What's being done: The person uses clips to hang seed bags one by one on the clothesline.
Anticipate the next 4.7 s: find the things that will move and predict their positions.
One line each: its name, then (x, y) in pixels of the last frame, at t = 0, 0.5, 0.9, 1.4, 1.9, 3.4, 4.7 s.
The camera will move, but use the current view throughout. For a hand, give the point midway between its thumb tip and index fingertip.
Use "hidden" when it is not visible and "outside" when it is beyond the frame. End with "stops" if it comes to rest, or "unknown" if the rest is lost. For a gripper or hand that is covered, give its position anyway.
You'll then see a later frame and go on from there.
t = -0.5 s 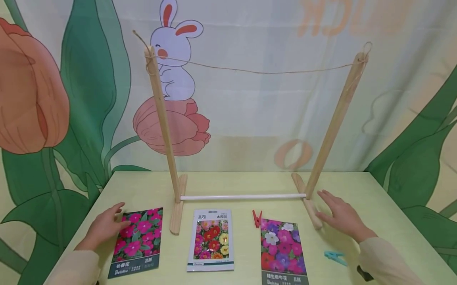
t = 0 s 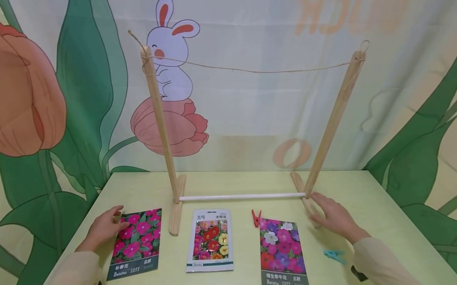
right hand: (296, 198) (287, 200) (282, 203) (272, 204) (267, 205) (250, 206) (246, 206)

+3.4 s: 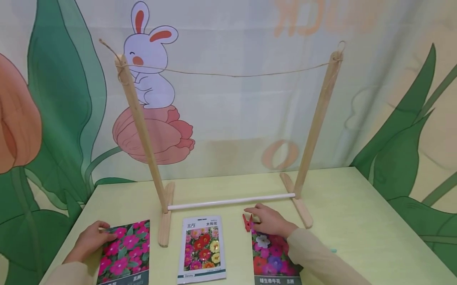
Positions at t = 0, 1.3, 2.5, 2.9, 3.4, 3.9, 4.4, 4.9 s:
dark seed bag with magenta flowers: (124, 256) (123, 254) (118, 253) (119, 250) (122, 249) (122, 249) (123, 249) (126, 245)
red clip: (247, 222) (245, 222) (240, 219) (242, 216) (242, 215) (244, 214) (244, 212) (245, 210)
left hand: (122, 221) (117, 222) (113, 219) (113, 215) (114, 213) (113, 212) (115, 212) (118, 207)
right hand: (241, 209) (238, 210) (237, 210) (240, 208) (241, 207) (241, 205) (240, 203) (240, 199)

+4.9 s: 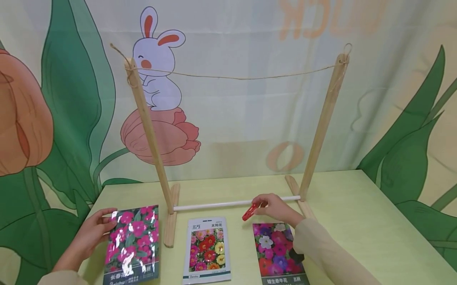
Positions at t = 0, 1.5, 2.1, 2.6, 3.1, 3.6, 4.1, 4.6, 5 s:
dark seed bag with magenta flowers: (133, 245) (146, 237) (152, 229) (156, 224) (163, 220) (168, 213) (171, 204) (174, 197) (174, 193)
red clip: (250, 211) (250, 206) (249, 202) (248, 196) (246, 189) (246, 185) (246, 177) (246, 171) (246, 164)
left hand: (125, 207) (134, 195) (137, 189) (140, 186) (145, 180) (149, 175) (152, 166) (154, 161) (154, 157)
right hand: (245, 201) (243, 195) (241, 190) (241, 186) (239, 180) (239, 176) (239, 169) (239, 164) (239, 157)

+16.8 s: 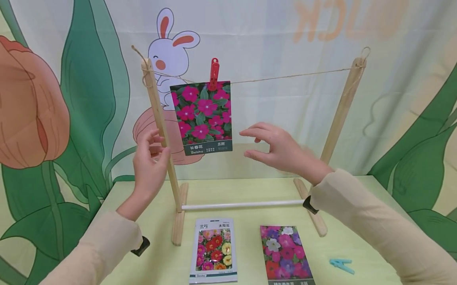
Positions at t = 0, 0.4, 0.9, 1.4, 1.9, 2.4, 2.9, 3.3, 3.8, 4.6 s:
left hand: (167, 139) (170, 150) (173, 160) (177, 171) (181, 179) (188, 187) (194, 197) (200, 206) (203, 211) (206, 213)
right hand: (236, 145) (241, 160) (247, 172) (252, 186) (259, 191) (264, 197) (269, 206) (271, 212) (276, 217) (282, 225)

